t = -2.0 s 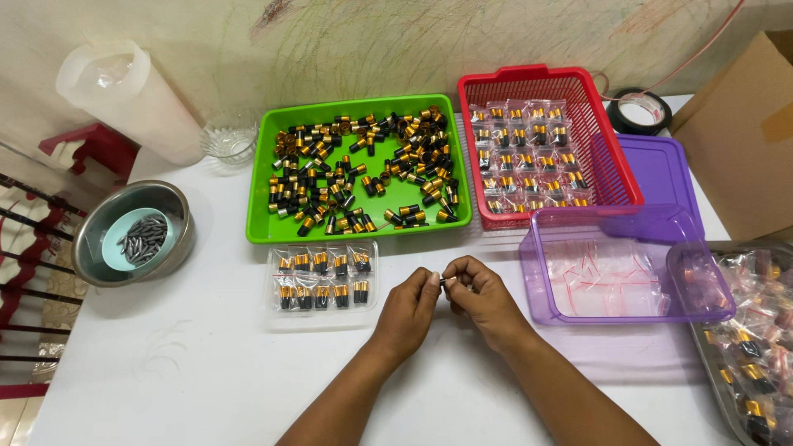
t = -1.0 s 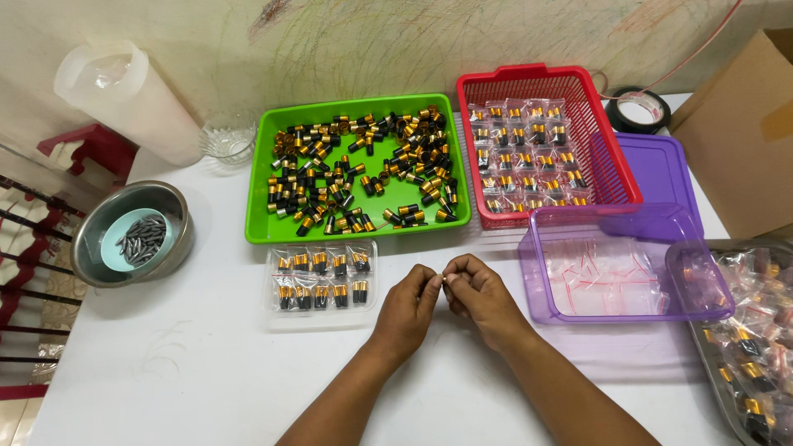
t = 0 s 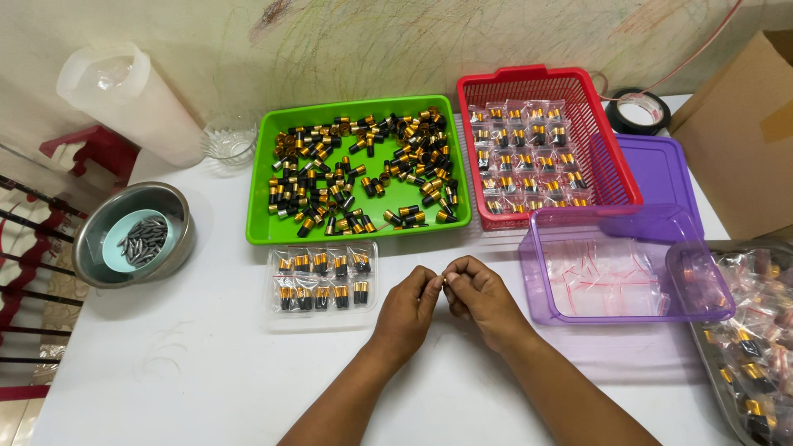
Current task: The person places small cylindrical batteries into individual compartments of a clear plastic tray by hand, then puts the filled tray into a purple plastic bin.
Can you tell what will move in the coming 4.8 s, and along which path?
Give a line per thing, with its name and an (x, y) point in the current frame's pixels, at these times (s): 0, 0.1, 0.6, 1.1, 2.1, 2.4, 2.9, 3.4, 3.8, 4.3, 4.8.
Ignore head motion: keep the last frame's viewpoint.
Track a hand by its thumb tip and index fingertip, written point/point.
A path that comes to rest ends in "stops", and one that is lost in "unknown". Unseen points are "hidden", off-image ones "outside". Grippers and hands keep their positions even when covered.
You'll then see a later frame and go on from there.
black and gold battery: (444, 280) (443, 280) (442, 280) (439, 282) (444, 282) (445, 283) (445, 284) (448, 290) (448, 289) (452, 278) (423, 264)
left hand: (437, 276)/(438, 291) (436, 274)/(439, 290) (428, 274)/(437, 285) (427, 271)/(442, 289) (434, 275)/(448, 298) (433, 274)/(449, 296) (432, 276)/(446, 303) (442, 275)/(455, 308) (438, 277)/(448, 307) (447, 283)/(450, 280) (429, 269)/(429, 253)
right hand: (449, 279)/(446, 277) (447, 284)/(444, 278) (451, 280)/(439, 271) (447, 282)/(436, 273) (454, 272)/(444, 280) (452, 269)/(439, 278) (455, 267)/(442, 280) (458, 266)/(450, 286) (453, 270)/(448, 283) (477, 248)/(446, 260) (459, 282)/(451, 251)

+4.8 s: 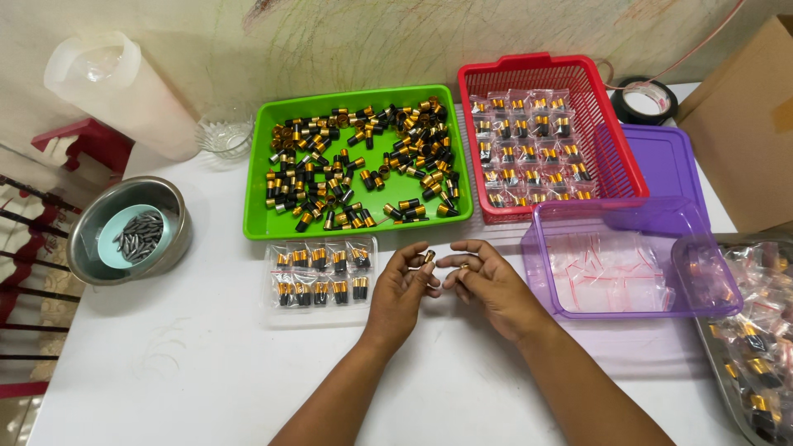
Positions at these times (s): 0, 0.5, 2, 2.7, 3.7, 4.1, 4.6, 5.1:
black and gold battery: (423, 259) (423, 264) (429, 267) (431, 268) (432, 262) (438, 266) (440, 282) (445, 293)
black and gold battery: (465, 266) hidden hidden hidden (458, 255) (444, 272) (448, 282) (452, 292)
left hand: (429, 264)/(429, 248) (432, 271)/(430, 264) (435, 271)/(443, 267) (435, 272)/(442, 267) (440, 271)/(432, 263) (431, 265)/(432, 264) (452, 297)/(445, 275) (456, 306)/(442, 275)
right hand: (460, 278)/(451, 246) (454, 269)/(461, 238) (460, 258)/(445, 264) (459, 258)/(449, 263) (458, 260)/(462, 249) (447, 272)/(445, 260) (453, 274)/(446, 265) (461, 288)/(447, 275)

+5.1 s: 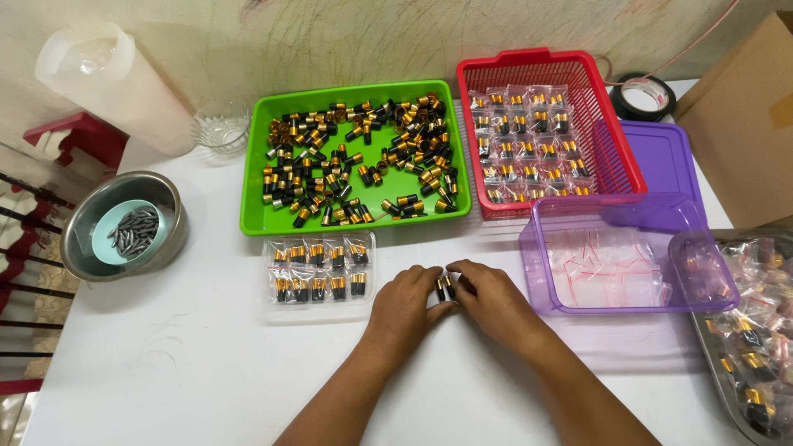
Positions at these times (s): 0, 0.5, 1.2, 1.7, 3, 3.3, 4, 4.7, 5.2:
small clear zip bag: hidden hidden hidden hidden (607, 245) (610, 239) (416, 261) (439, 272) (442, 275)
left hand: (453, 303)/(439, 272) (448, 304)/(440, 278) (448, 308)/(441, 281) (451, 311)/(439, 272) (462, 312)/(433, 255) (464, 313)/(428, 250) (423, 269)/(414, 280) (443, 286)/(428, 263) (432, 272)/(430, 271)
right hand: (458, 285)/(445, 271) (453, 288)/(442, 275) (568, 279)/(562, 271) (566, 296)/(564, 274) (607, 250)/(582, 225) (613, 243)/(606, 234) (435, 258)/(435, 262) (455, 272)/(450, 274) (452, 269)/(447, 267)

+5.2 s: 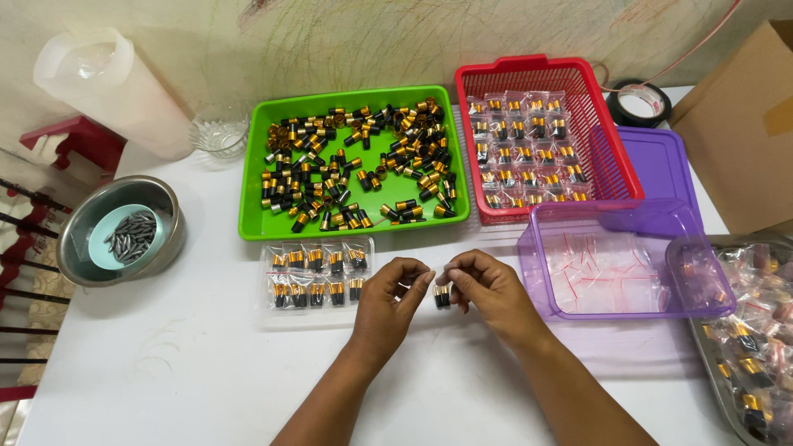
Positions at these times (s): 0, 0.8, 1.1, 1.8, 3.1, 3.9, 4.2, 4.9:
small clear zip bag: (441, 278) (451, 275) (447, 289) (440, 283) (449, 286) (444, 296) (439, 297) (415, 269)
left hand: (431, 275)/(429, 274) (464, 314)/(446, 266) (463, 314)/(457, 291) (444, 294)/(442, 277) (454, 302)/(448, 273) (454, 303)/(448, 277) (458, 304)/(447, 273) (428, 275)/(414, 250)
right hand: (451, 272)/(446, 270) (456, 270)/(477, 295) (450, 279)/(470, 303) (440, 289)/(435, 282) (442, 292)/(438, 311) (437, 306)/(439, 330) (442, 302)/(436, 322) (435, 293)/(441, 274)

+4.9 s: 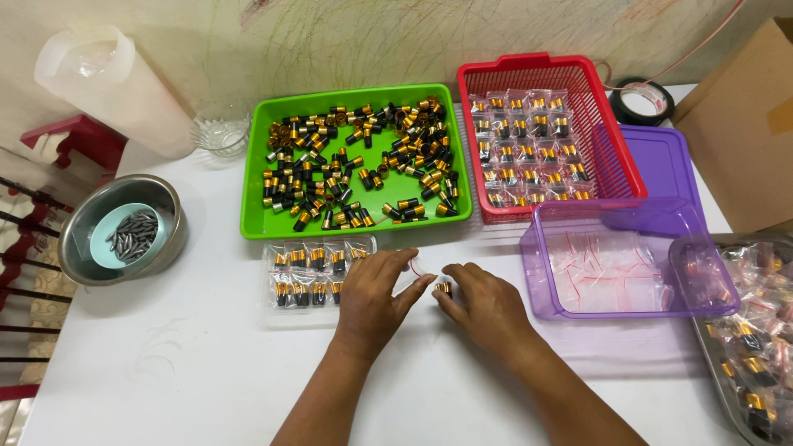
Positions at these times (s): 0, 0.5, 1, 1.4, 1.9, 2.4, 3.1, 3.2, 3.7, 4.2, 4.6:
black and gold battery: (441, 290) (443, 288) (444, 287) (448, 284) (458, 270) (449, 281) (440, 281) (438, 281) (435, 282) (427, 292) (421, 300)
black and gold battery: (447, 290) (449, 290) (450, 290) (453, 285) (462, 272) (454, 283) (445, 284) (443, 284) (440, 284) (434, 294) (429, 301)
small clear zip bag: (418, 269) (419, 269) (415, 267) (426, 273) (433, 283) (441, 292) (431, 294) (430, 294) (427, 294) (424, 278) (425, 298)
left hand: (431, 275)/(417, 250) (433, 278)/(417, 253) (432, 276)/(417, 250) (440, 282)/(424, 258) (453, 290)/(438, 265) (462, 299)/(445, 279) (453, 297)/(448, 282) (451, 296)/(447, 282) (447, 292)/(450, 288) (414, 267)/(446, 281) (410, 262)/(455, 295)
right hand: (438, 293)/(444, 274) (439, 295)/(432, 286) (438, 291)/(435, 284) (440, 286)/(437, 278) (461, 259)/(456, 253) (454, 271)/(450, 261) (450, 284)/(448, 271) (449, 287)/(448, 272) (446, 288)/(445, 272) (454, 288)/(440, 269) (442, 289)/(432, 276)

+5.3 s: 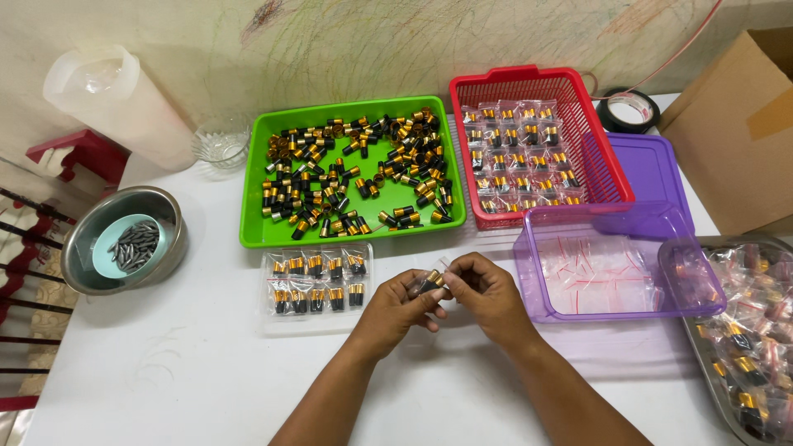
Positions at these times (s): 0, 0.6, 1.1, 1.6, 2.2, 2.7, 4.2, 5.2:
small clear zip bag: (432, 281) (430, 282) (428, 282) (428, 281) (432, 295) stops
left hand: (444, 292)/(445, 282) (442, 286)/(446, 281) (441, 292)/(442, 280) (439, 285)/(436, 271) (435, 282)/(434, 283) (434, 287)/(433, 291) stops
right hand: (443, 277)/(445, 278) (445, 278)/(443, 290) (444, 281)/(440, 280) (445, 280)/(440, 282) (438, 289)/(436, 287) (436, 290)/(435, 293) stops

